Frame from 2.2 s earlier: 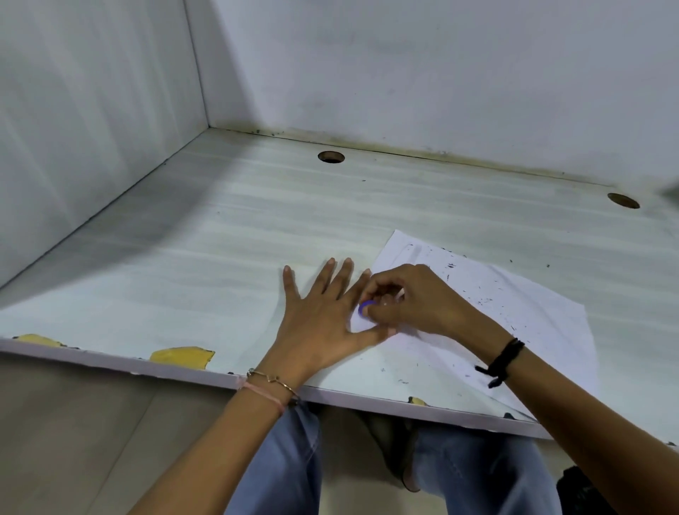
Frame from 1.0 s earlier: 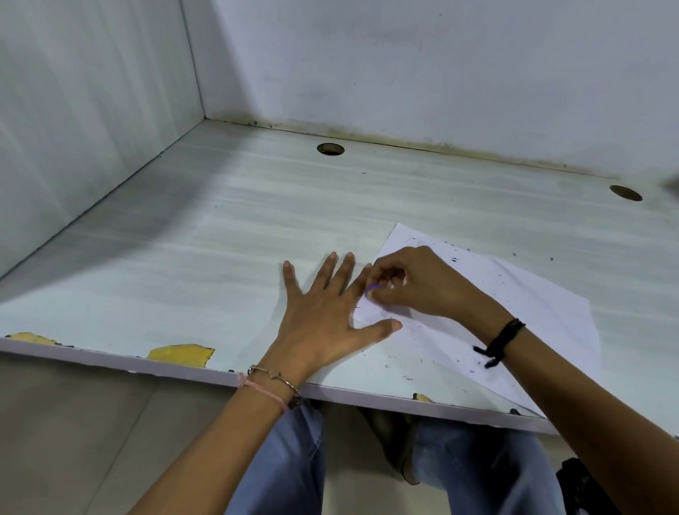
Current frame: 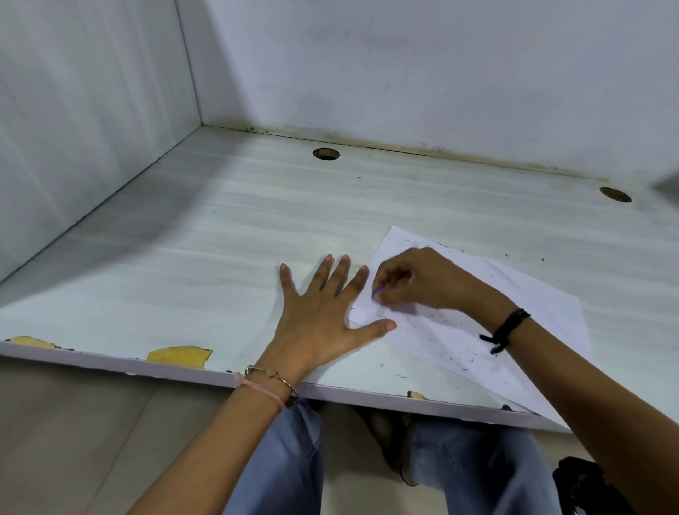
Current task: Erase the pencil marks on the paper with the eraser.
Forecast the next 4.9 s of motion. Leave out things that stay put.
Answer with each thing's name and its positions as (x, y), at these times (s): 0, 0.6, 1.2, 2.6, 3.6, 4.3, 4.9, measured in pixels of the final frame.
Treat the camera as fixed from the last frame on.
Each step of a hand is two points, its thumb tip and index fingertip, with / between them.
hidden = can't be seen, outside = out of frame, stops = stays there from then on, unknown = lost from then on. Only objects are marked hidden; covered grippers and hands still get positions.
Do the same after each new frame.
small blue eraser: (379, 293) (391, 280) (379, 290) (370, 289) (381, 269) stops
white sheet of paper: (475, 322) (475, 322) (465, 311) (460, 317) stops
left hand: (392, 321)/(367, 261) (389, 318)/(366, 262) (406, 313)/(372, 249) (405, 312)/(377, 250) (405, 311)/(371, 248) (413, 296)/(381, 239) (410, 295)/(382, 239)
right hand: (375, 297)/(374, 295) (388, 285)/(389, 283) (379, 296)/(376, 292) (372, 290)/(377, 287) (380, 271)/(390, 266) (390, 277)/(383, 273) (388, 277)/(383, 275)

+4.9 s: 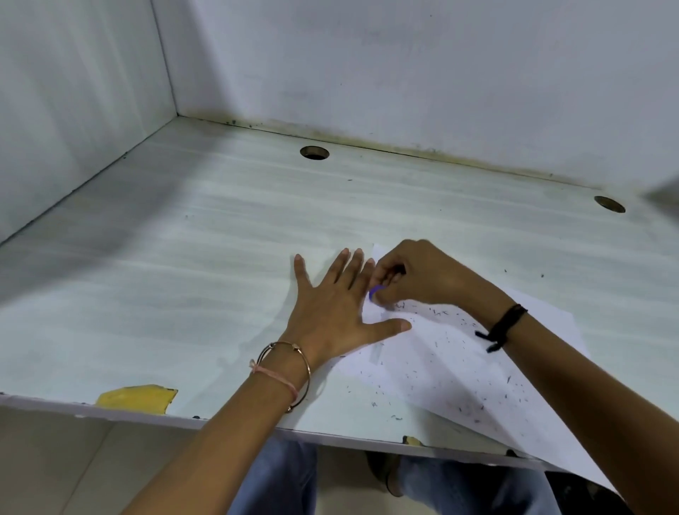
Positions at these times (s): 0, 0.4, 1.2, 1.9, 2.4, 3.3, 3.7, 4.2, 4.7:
small blue eraser: (375, 291) (387, 266) (390, 262) (400, 253) (385, 274) (405, 251) (431, 257) (467, 265) (497, 239)
left hand: (405, 320)/(374, 253) (406, 318)/(373, 253) (405, 318)/(371, 256) (410, 305)/(377, 248) (410, 303)/(377, 246) (409, 304)/(375, 248) (407, 297)/(371, 245) stops
right hand: (381, 297)/(376, 295) (387, 272)/(385, 272) (392, 269)/(390, 270) (398, 258)/(396, 260) (385, 281)/(385, 284) (405, 252)/(404, 255) (443, 257)/(437, 268) (467, 256)/(446, 252) (505, 243)/(501, 237)

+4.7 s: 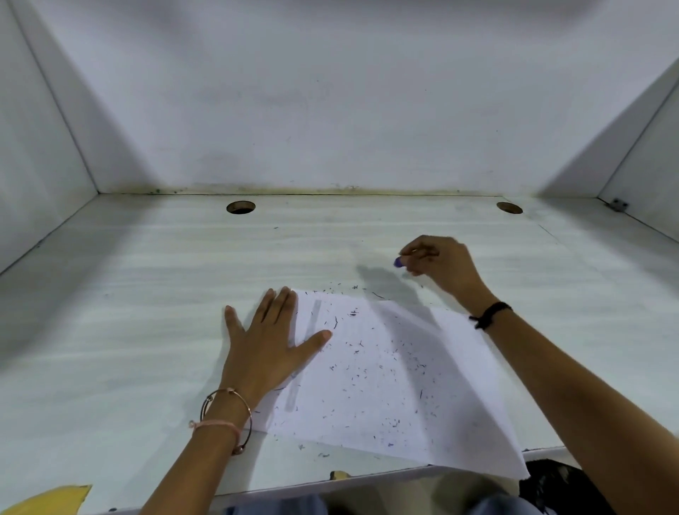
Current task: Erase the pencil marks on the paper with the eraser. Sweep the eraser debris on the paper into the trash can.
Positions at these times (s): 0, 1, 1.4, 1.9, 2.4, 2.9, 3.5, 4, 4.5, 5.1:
small blue eraser: (399, 262) (434, 252) stops
white sheet of paper: (382, 372) (377, 359) (379, 351) (411, 247) (399, 257) (386, 248) (345, 241) (238, 276) (124, 351) (133, 352)
eraser debris: (373, 370) (373, 370) (386, 358) (409, 351) stops
left hand: (326, 330)/(291, 285) (320, 326)/(289, 288) (314, 317)/(280, 279) (302, 239)/(310, 231) (301, 244)/(307, 252) (291, 255)/(292, 267) (293, 255)/(288, 238) (157, 284)/(127, 264) (163, 360)/(153, 319) (222, 316)/(228, 303)
right hand: (410, 264)/(407, 259) (470, 303)/(471, 308) (458, 333)/(451, 326) (503, 259)/(496, 243) (479, 264)/(473, 266) (467, 268)/(466, 281) (438, 242)/(426, 243) (306, 282)/(305, 279) (180, 349)/(195, 328) (246, 309)/(243, 312)

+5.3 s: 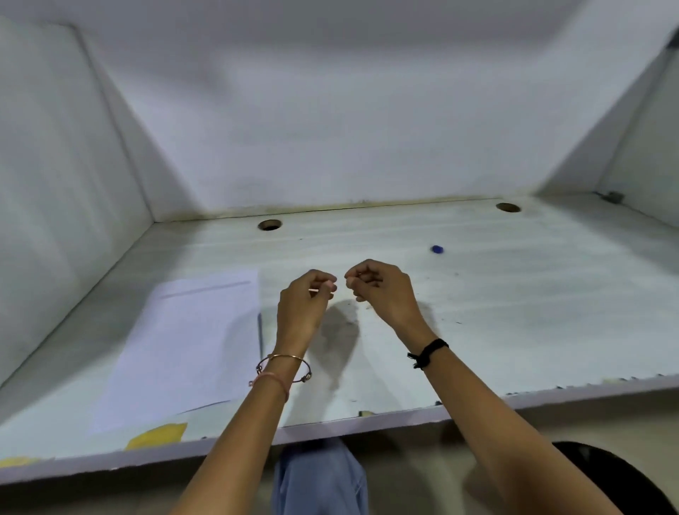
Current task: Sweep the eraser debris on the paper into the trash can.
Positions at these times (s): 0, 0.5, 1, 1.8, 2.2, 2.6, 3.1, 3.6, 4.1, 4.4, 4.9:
black trash can with liner: (610, 483) (610, 483) (610, 483) (651, 485) outside outside outside outside outside outside outside
eraser debris: (430, 308) (430, 308) (430, 308) (430, 308) (430, 308) (430, 308) (430, 308) (430, 308) (417, 317) (407, 318) (407, 318)
left hand: (326, 286)/(337, 283) (615, 327)/(635, 336) (663, 462)/outside (590, 476)/(591, 480) (617, 474)/(628, 480) (650, 460)/(665, 464) (498, 375)/(511, 372) (331, 344)/(311, 327) (386, 341)/(376, 312) (377, 344)/(343, 323) (357, 330)/(314, 320)
right hand: (353, 282)/(349, 281) (653, 337)/(643, 334) outside outside outside outside/(654, 507) (577, 509)/(579, 472) outside/(517, 485) (510, 505)/(509, 466) (504, 499)/(506, 459) (502, 503)/(503, 461)

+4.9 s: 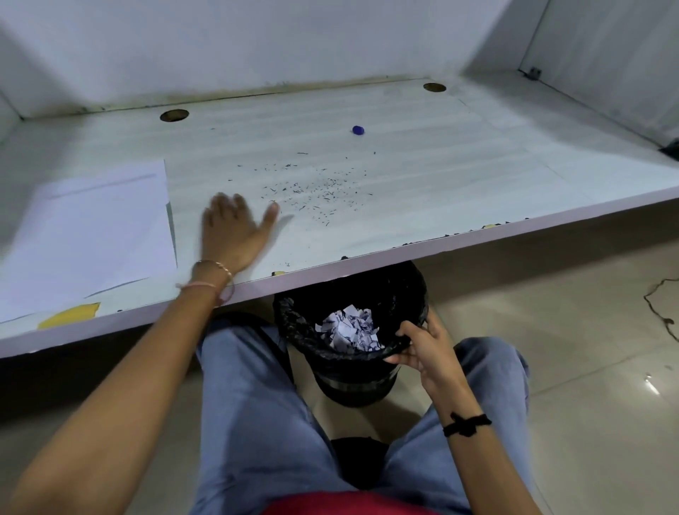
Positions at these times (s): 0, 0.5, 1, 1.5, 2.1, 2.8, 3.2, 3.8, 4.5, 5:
black trash can with liner: (351, 329) (354, 330) (360, 331) (368, 322) (361, 311) (363, 304) (376, 298) (380, 300) stops
eraser debris: (318, 191) (318, 191) (325, 188) (321, 186) (321, 186) (350, 211) (352, 213) (352, 213) (352, 213) (357, 220)
left hand: (270, 205)/(230, 204) (270, 212)/(232, 207) (341, 215)/(300, 198) (243, 180)/(209, 178) (272, 164)/(246, 155) (352, 186)/(349, 171) (316, 137)/(294, 125) (349, 154)/(338, 164) (374, 163)/(373, 151) (385, 184)/(401, 178)
right hand: (396, 325)/(400, 297) (399, 326)/(402, 298) (403, 324)/(406, 295) (413, 320)/(415, 299) (412, 314)/(415, 287) (417, 317)/(417, 290) (427, 317)/(428, 288) (434, 321)/(432, 289) (435, 321)/(437, 289) (436, 320)/(438, 287)

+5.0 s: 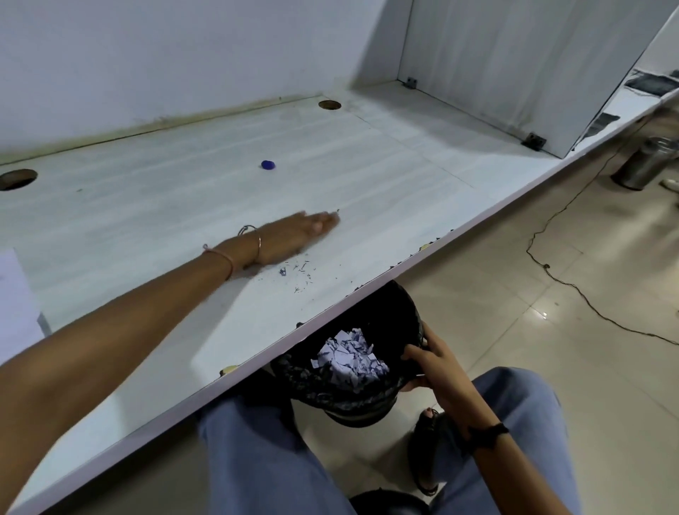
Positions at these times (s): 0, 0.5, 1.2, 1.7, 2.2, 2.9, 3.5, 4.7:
black trash can with liner: (350, 357) (356, 362) (352, 369) (358, 373) (371, 363) (378, 356) (389, 350) (392, 348)
eraser debris: (295, 268) (298, 272) (309, 277) (309, 277) (357, 287) hidden hidden hidden
left hand: (316, 226)/(329, 214) (340, 246)/(342, 241) (215, 249)/(211, 234) (231, 257)/(225, 235) (317, 247)/(304, 222) (331, 250)/(306, 228) (293, 220)/(269, 206) (438, 324)/(441, 281)
right hand: (402, 353)/(394, 318) (406, 359)/(399, 325) (401, 363)/(395, 332) (405, 367)/(402, 337) (420, 363)/(418, 333) (426, 358)/(425, 328) (439, 357)/(437, 325) (441, 350)/(441, 320)

